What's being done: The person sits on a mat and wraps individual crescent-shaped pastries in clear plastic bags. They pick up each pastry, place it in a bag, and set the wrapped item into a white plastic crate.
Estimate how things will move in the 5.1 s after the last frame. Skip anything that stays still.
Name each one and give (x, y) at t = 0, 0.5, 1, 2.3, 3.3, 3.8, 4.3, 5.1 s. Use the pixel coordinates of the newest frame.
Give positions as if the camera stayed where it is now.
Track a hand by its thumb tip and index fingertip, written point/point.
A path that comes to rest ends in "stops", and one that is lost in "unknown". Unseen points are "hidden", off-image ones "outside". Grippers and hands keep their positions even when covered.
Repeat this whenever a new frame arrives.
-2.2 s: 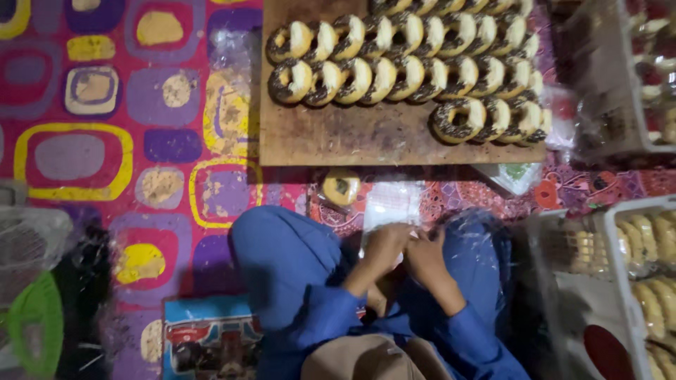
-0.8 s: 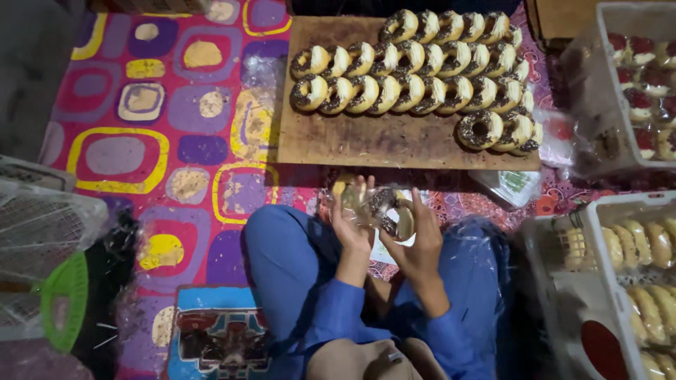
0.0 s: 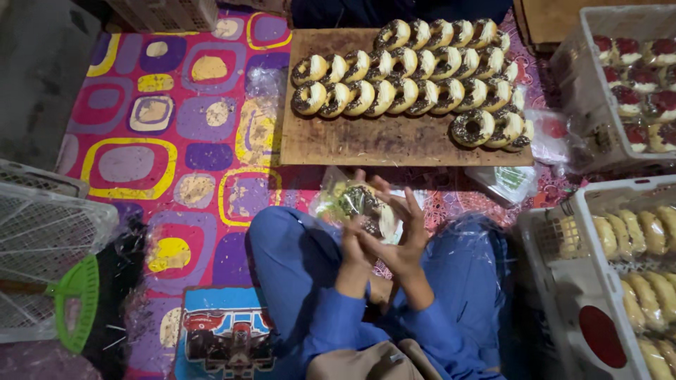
chocolate and cream ring pastry: (369, 211) (379, 221) (391, 218) (361, 241) (320, 229) (350, 194) stops
chocolate and cream ring pastry: (472, 128) (472, 128) (472, 128) (472, 128) (472, 128) (472, 128) (472, 128) (455, 126)
clear plastic bag with green logo: (354, 205) (369, 215) (388, 218) (361, 241) (320, 229) (350, 194) stops
clear plastic bag with green logo: (391, 211) (391, 211) (391, 211) (391, 211) (391, 211) (386, 210) (416, 211) (310, 188)
left hand: (357, 217)/(359, 173) (369, 217)/(375, 184) (386, 224)/(394, 204) (355, 240)/(357, 231) (306, 232)/(302, 238) (333, 196)/(328, 190) (429, 222)/(431, 221) (286, 198)/(299, 189)
right hand: (361, 232)/(408, 186) (384, 246)/(418, 198) (411, 228)/(434, 203) (393, 256)/(390, 244) (362, 227)/(373, 227) (389, 206)/(392, 207) (424, 244)/(417, 229) (455, 148)/(462, 104)

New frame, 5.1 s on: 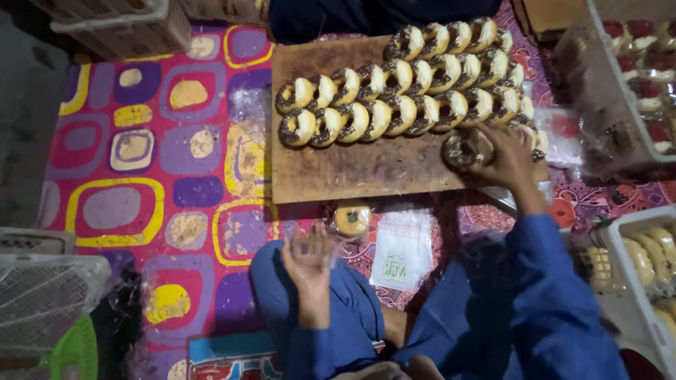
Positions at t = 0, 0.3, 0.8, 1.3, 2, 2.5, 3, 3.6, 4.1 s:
chocolate and cream ring pastry: (351, 218) (351, 218) (351, 218) (351, 218) (351, 218) (351, 218) (383, 240) (442, 280) (491, 340)
chocolate and cream ring pastry: (467, 150) (401, 252) (370, 282) (400, 303) (393, 338) (321, 275) (353, 225) (440, 265) (504, 324)
stack of wrapped ring pastries: (350, 228) (350, 228) (350, 228) (350, 228) (350, 228) (350, 228) (350, 228) (432, 304) (489, 367)
clear plastic bag with green logo: (351, 218) (351, 218) (351, 218) (351, 218) (351, 218) (351, 218) (383, 240) (442, 280) (491, 340)
clear plastic bag with green logo: (312, 250) (334, 237) (362, 280) (400, 309) (393, 345) (319, 278) (352, 226) (440, 264) (509, 325)
left hand: (286, 243)/(299, 229) (308, 231)/(318, 213) (357, 271)/(358, 232) (358, 283)/(349, 268) (386, 351)/(389, 342) (297, 277)/(298, 276) (346, 228)/(331, 229) (427, 329)/(410, 251) outside/(506, 313)
right hand: (468, 172)/(473, 125) (404, 266)/(434, 214) (381, 302)/(408, 249) (406, 312)/(401, 295) (424, 317)/(418, 312) (348, 270)/(351, 272) (364, 231)/(374, 240) (442, 289)/(437, 271) outside/(483, 360)

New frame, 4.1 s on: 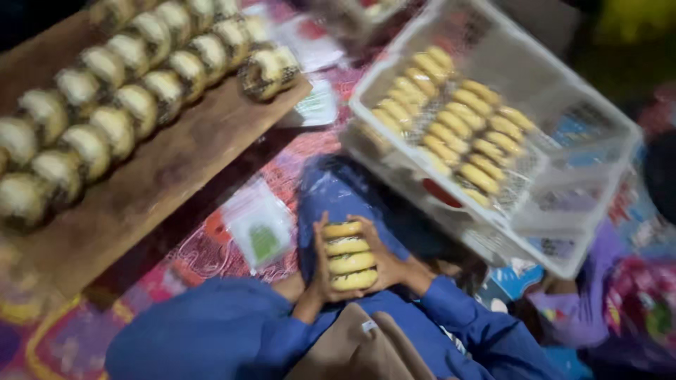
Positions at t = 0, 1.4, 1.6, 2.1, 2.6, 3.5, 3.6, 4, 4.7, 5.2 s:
chocolate and cream ring pastry: (264, 74) (264, 74) (264, 74) (264, 74) (264, 74) (227, 265) (226, 272) (199, 284) (246, 299) (173, 352)
clear plastic bag with green logo: (259, 225) (259, 225) (259, 225) (263, 244) (264, 219) (198, 274) (220, 267) (189, 288) (245, 303) (172, 355)
left hand: (376, 289)/(343, 218) (178, 330)/(179, 306) (168, 378)/(165, 361) (235, 249)/(219, 246) (272, 236)/(250, 227) (170, 286)/(172, 262) (178, 286)/(174, 260) (192, 300)/(166, 262) (249, 302)/(222, 299) outside
right hand: (355, 290)/(345, 271) (355, 248)/(346, 227) (258, 238)/(254, 228) (261, 231)/(263, 232) (263, 243)/(243, 209) (230, 291)/(210, 222) (226, 300)/(199, 239) (236, 297)/(206, 244) (253, 263)/(238, 237) (231, 284)/(220, 285)

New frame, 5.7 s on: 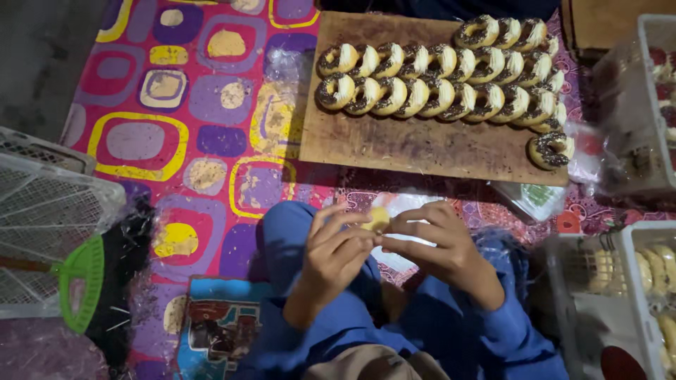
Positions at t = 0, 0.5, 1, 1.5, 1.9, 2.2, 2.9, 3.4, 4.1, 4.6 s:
chocolate and cream ring pastry: (375, 221) (357, 242) (331, 238) (360, 192) stops
chocolate and cream ring pastry: (551, 150) (551, 150) (551, 150) (551, 150) (551, 150) (551, 150) (551, 150) (448, 172) (381, 227) (424, 316)
clear plastic bag with green logo: (375, 221) (358, 243) (331, 239) (360, 193) stops
clear plastic bag with green logo: (407, 227) (407, 227) (407, 227) (407, 227) (414, 217) (449, 224) (310, 219) (348, 206) (377, 223) (425, 317)
left hand: (372, 243)/(370, 240) (356, 222)/(355, 222) (325, 225)/(316, 232) (367, 206)/(361, 190) (405, 229)/(384, 213) (452, 246)/(461, 238) (292, 211)/(302, 205) (324, 200)/(342, 189) (368, 227)/(374, 199) (426, 276)/(424, 263)
right hand: (393, 251)/(386, 239) (447, 223)/(440, 191) (363, 234)/(362, 237) (399, 232)/(403, 226) (411, 223)/(414, 217) (432, 239)/(434, 216) (515, 175)/(579, 169) (443, 187)/(502, 154) (399, 260)/(437, 213) (448, 293)/(448, 250)

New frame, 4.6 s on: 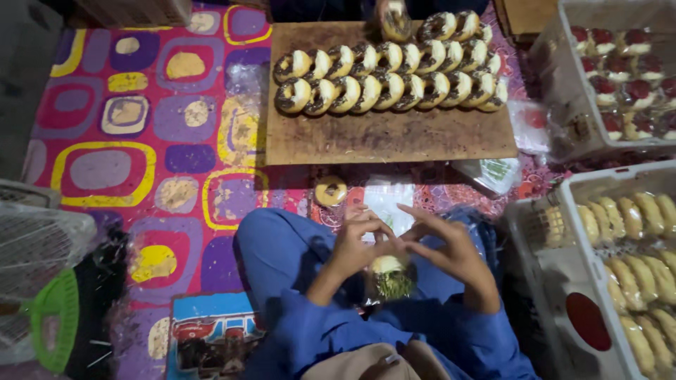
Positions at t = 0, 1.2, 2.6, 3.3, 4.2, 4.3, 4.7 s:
chocolate and cream ring pastry: (392, 274) (308, 235) (329, 190) stops
chocolate and cream ring pastry: (293, 96) (293, 96) (291, 98) (336, 204) (397, 251) (398, 241) (366, 214)
clear plastic bag with green logo: (392, 274) (309, 240) (329, 190) stops
clear plastic bag with green logo: (388, 205) (388, 205) (227, 215) (331, 200) (397, 250) (398, 240) (366, 213)
left hand: (391, 241)/(389, 231) (291, 230)/(284, 239) (198, 207)/(207, 202) (305, 191)/(318, 170) (383, 217)/(379, 213) (386, 224)/(379, 218) (355, 223)/(356, 212)
right hand: (412, 252)/(406, 213) (328, 237)/(333, 243) (289, 114)/(287, 66) (335, 219)/(359, 173) (405, 220)/(397, 190) (414, 211)/(407, 188) (387, 226)/(389, 217)

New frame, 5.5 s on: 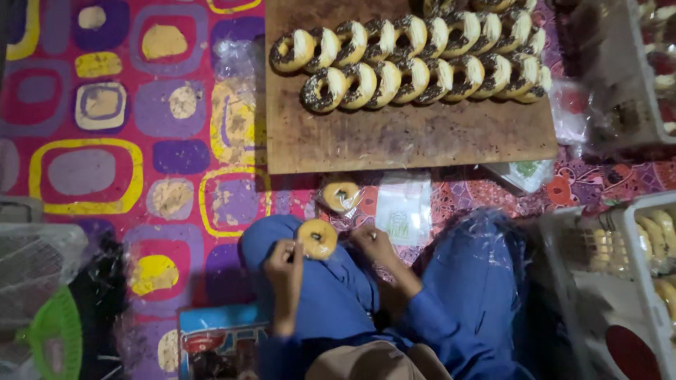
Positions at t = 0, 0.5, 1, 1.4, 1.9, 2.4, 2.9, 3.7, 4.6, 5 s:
chocolate and cream ring pastry: (316, 239) (344, 195) (336, 199) stops
chocolate and cream ring pastry: (323, 90) (323, 90) (323, 90) (319, 98) (353, 202) (351, 228) (374, 239) (398, 286) (301, 264) (394, 234)
clear plastic bag with green logo: (316, 239) (344, 195) (336, 199) stops
clear plastic bag with green logo: (404, 211) (399, 215) (417, 221) (251, 230) (293, 210) (344, 243) (380, 264) (416, 321) (300, 268) (392, 236)
left hand: (303, 245)/(300, 250) (361, 202)/(351, 181) (427, 252)/(422, 228) (237, 223)/(244, 214) (279, 209)/(283, 201) (323, 238)/(326, 205) (366, 252)/(361, 220) (405, 308)/(401, 303) (291, 275)/(286, 284) (340, 180)/(321, 167)
right hand: (355, 238)/(358, 236) (391, 216)/(392, 213) (404, 231)/(409, 202) (322, 136)/(319, 82) (340, 227)/(372, 159) (366, 278)/(401, 220) (415, 282)/(440, 250) (419, 313)/(416, 300) (321, 267)/(328, 270) (394, 235)/(413, 228)

